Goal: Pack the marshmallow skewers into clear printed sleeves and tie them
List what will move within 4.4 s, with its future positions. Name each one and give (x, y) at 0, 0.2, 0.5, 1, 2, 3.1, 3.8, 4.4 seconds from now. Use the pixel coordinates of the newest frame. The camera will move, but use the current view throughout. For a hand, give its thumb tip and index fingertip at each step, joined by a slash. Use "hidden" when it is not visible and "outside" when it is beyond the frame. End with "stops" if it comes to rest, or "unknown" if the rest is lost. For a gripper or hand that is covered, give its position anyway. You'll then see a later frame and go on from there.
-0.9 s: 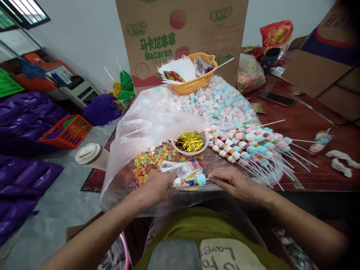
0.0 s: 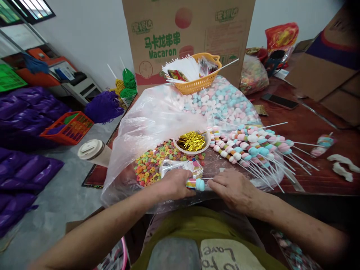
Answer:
pastel marshmallow skewer: (192, 184) (198, 182) (192, 182) (195, 180) (198, 180) (196, 179) (194, 177) (198, 177)
left hand: (195, 196)/(191, 190) (195, 186)/(196, 178) (189, 199)/(186, 189) (195, 196)/(189, 187) (196, 196)/(196, 189) (196, 189)/(198, 181) (191, 189)/(191, 178) (191, 179)/(194, 172)
right hand: (215, 188)/(210, 189) (212, 185)/(207, 188) (217, 182)/(212, 185) (216, 181)/(213, 186) (226, 179)/(218, 183) (217, 175)/(217, 181) (216, 161)/(207, 157) (220, 165)/(210, 165)

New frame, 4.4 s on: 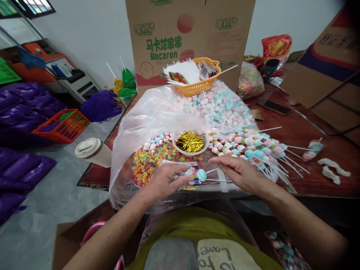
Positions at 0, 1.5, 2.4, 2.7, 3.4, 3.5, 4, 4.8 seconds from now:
clear printed sleeve: (191, 178) (192, 174) (197, 177) (193, 175) (194, 179) (194, 180) (194, 178) (198, 180)
left hand: (190, 179)/(193, 173) (195, 182)/(195, 176) (198, 183)/(196, 177) (197, 182)/(197, 167) (202, 195)/(200, 186) (202, 198)/(200, 187) (203, 189)/(203, 176) (196, 177)/(195, 180)
right hand: (219, 165)/(208, 166) (209, 174)/(206, 169) (209, 179)/(205, 173) (221, 171)/(223, 177) (213, 182)/(206, 174) (210, 184)/(207, 177) (207, 178)/(207, 178) (206, 179)/(207, 182)

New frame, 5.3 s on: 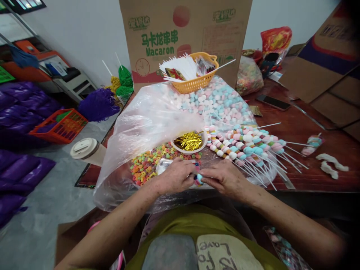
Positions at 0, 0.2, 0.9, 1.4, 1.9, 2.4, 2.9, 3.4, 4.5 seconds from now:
pastel marshmallow skewer: (198, 179) (197, 178) (198, 172) (200, 175) (199, 175) (195, 171) (195, 169) (189, 178) (185, 185)
clear printed sleeve: (196, 180) (196, 178) (198, 174) (198, 178) (199, 177) (193, 172) (194, 172) (187, 180) (184, 189)
left hand: (191, 177)/(193, 179) (191, 177)/(193, 177) (193, 174)/(194, 175) (194, 177)/(195, 177) (195, 177)/(196, 177) (197, 172)/(201, 164) (201, 167)/(201, 173) (197, 163)/(197, 166) (190, 165)/(188, 170)
right hand: (203, 178)/(200, 178) (202, 178)/(202, 178) (200, 174)/(204, 177) (207, 181)/(200, 181) (209, 174)/(207, 177) (216, 165)/(216, 172) (207, 169)/(205, 170) (201, 169)/(198, 173) (195, 166)/(196, 174)

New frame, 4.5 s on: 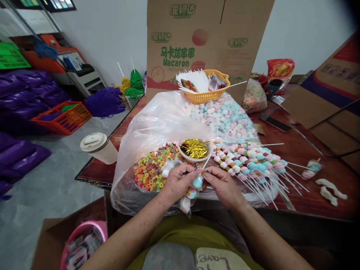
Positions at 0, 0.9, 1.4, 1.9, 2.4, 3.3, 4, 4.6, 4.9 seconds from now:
pastel marshmallow skewer: (192, 191) (184, 195) (176, 190) (168, 185) (178, 185) (178, 195) (180, 195) (182, 209) (182, 198)
clear printed sleeve: (190, 194) (181, 198) (174, 193) (167, 189) (178, 189) (177, 199) (179, 199) (181, 213) (181, 203)
gold twist tie: hidden hidden hidden hidden (183, 165) (187, 177) (187, 176) (187, 188) (185, 175)
left hand: (199, 172)/(196, 176) (195, 182)/(195, 190) (191, 200)/(193, 202) (173, 171)/(172, 173) (183, 170)/(181, 170) (187, 181)/(191, 180) (187, 176)/(189, 183) (184, 192)/(192, 187) (185, 177)/(181, 180)
right hand: (203, 173)/(202, 182) (207, 169)/(203, 169) (198, 201)/(199, 206) (187, 153)/(189, 153) (191, 168)/(183, 157) (189, 180)/(185, 161) (191, 180)/(192, 163) (187, 193)/(185, 197) (187, 180)/(189, 187)

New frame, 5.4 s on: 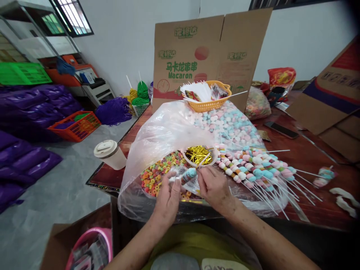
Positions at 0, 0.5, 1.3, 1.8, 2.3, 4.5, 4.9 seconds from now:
pastel marshmallow skewer: (184, 176) (173, 192) (178, 180) (255, 203) hidden hidden hidden
clear printed sleeve: (182, 178) (174, 190) (177, 178) (255, 200) hidden hidden hidden
gold twist tie: (198, 170) (167, 206) (182, 192) hidden hidden hidden hidden
left hand: (179, 178)/(181, 175) (139, 168)/(170, 174) (185, 189)/(192, 193) (211, 205)/(206, 207) (188, 178)/(187, 171) (196, 189)/(193, 174) (196, 190)/(193, 174)
right hand: (195, 183)/(193, 190) (176, 196)/(180, 206) (180, 190)/(185, 203) (231, 200)/(227, 199) unknown

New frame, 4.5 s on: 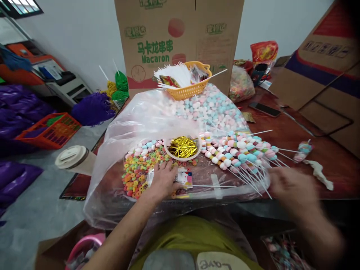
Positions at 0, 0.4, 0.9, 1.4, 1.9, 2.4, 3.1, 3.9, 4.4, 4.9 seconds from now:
pastel marshmallow skewer: hidden hidden hidden hidden (223, 142) (220, 170) (222, 169) (208, 186) (192, 191) (192, 185)
clear printed sleeve: (180, 178) (178, 180) (177, 181) (186, 184) (170, 183) (180, 183) (181, 185) (187, 193) (186, 196) (185, 189)
left hand: (181, 185)/(178, 169) (181, 186)/(178, 169) (176, 173)/(176, 177) (185, 185)/(181, 189) (165, 184)/(170, 185) (172, 188)/(178, 188) (173, 188)/(179, 193) (182, 188)/(184, 193) (203, 211)/(198, 196) (190, 204)/(188, 184)

